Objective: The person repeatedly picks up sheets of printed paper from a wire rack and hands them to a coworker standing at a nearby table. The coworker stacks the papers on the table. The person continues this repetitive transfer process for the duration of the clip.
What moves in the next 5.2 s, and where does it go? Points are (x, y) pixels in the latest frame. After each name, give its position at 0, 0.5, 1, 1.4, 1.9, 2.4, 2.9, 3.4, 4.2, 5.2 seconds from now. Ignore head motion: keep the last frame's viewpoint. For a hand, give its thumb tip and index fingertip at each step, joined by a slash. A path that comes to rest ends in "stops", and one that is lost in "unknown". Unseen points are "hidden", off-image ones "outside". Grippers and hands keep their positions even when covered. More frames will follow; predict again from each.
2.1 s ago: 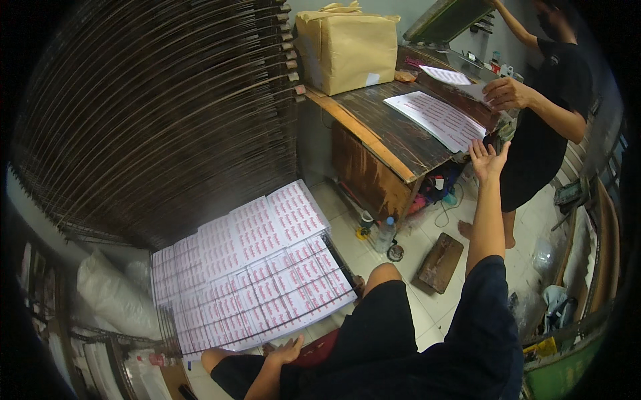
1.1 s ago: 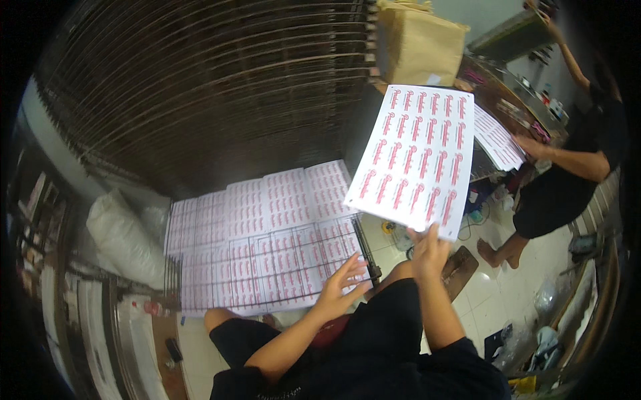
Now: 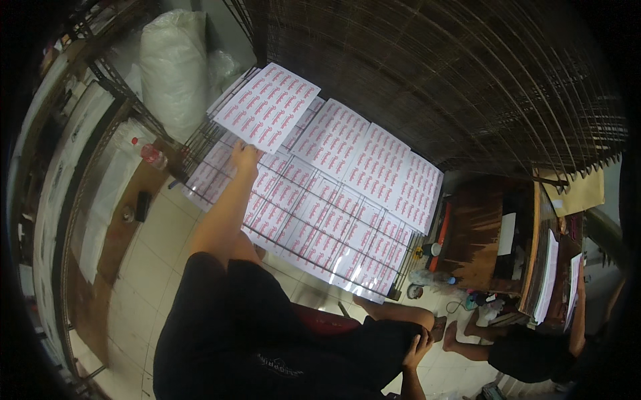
white sheet with red print: (267, 106) (284, 115) (286, 115) (288, 116) stops
left hand: (254, 146)/(248, 137) (266, 141)/(260, 135) (273, 141)/(267, 136) (272, 143)/(259, 141) (313, 164)/(311, 154) (322, 306)/(328, 286) (327, 290)/(327, 272) (325, 287)/(324, 270) (325, 285)/(325, 268) (324, 281)/(321, 263)

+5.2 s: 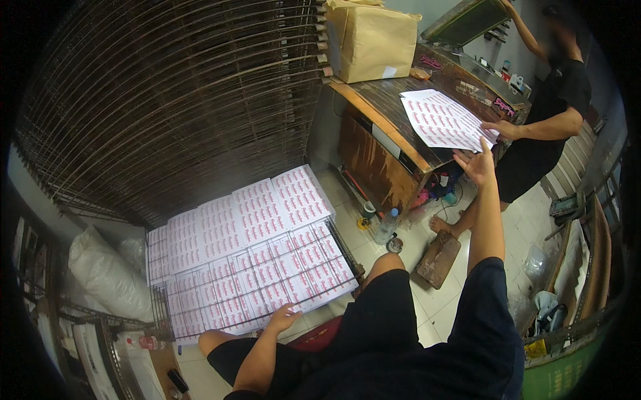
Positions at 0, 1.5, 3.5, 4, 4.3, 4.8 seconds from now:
white sheet with red print: (444, 123) (183, 262) (158, 259) stops
left hand: (302, 313)/(292, 305) (200, 312)/(195, 306) (166, 281)/(165, 284) (190, 292)/(186, 289) (245, 316)/(238, 297) (297, 324)/(289, 313)
right hand: (480, 136)/(467, 140) (392, 287)/(397, 269) (419, 267)/(423, 257) (406, 270)/(416, 260) (401, 277)/(406, 266) (457, 191)/(458, 185)

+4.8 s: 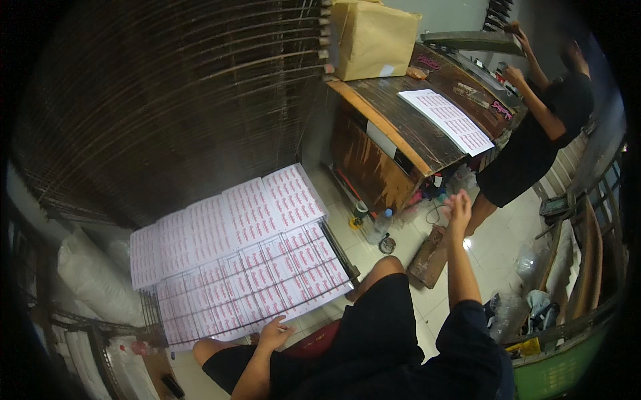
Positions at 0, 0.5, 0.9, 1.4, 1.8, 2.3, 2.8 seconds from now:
white sheet with red print: hidden (525, 94) (525, 94) (447, 150) (281, 284) (308, 272) (308, 269)
right hand: (457, 197)/(458, 191) (487, 152)/(479, 151) (516, 146)/(494, 149) (472, 159)/(471, 149) (376, 258)/(383, 239) (338, 282)/(346, 270) (335, 280)/(345, 269)

